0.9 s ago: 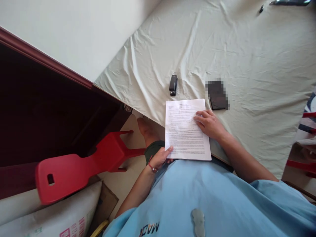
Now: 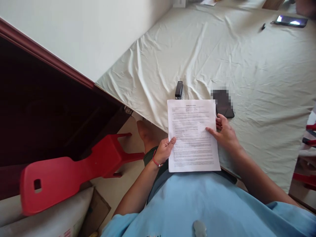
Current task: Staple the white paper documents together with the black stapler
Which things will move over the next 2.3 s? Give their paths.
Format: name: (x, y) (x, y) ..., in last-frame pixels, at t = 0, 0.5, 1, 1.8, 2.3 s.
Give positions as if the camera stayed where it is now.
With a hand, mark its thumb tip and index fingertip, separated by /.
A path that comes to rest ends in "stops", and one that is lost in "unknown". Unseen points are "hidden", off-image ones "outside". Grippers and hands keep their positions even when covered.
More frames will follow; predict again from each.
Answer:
stack of white printed papers: (193, 135) (192, 136) (197, 141) (197, 139) (192, 137)
left hand: (177, 138)/(182, 142) (175, 126)/(178, 124) (183, 129)/(186, 130) (185, 121)/(187, 127) (179, 115)/(182, 121)
right hand: (206, 128)/(212, 116) (201, 132)/(197, 130) (193, 111)/(189, 108) (174, 105)/(183, 107) (181, 104)/(187, 106)

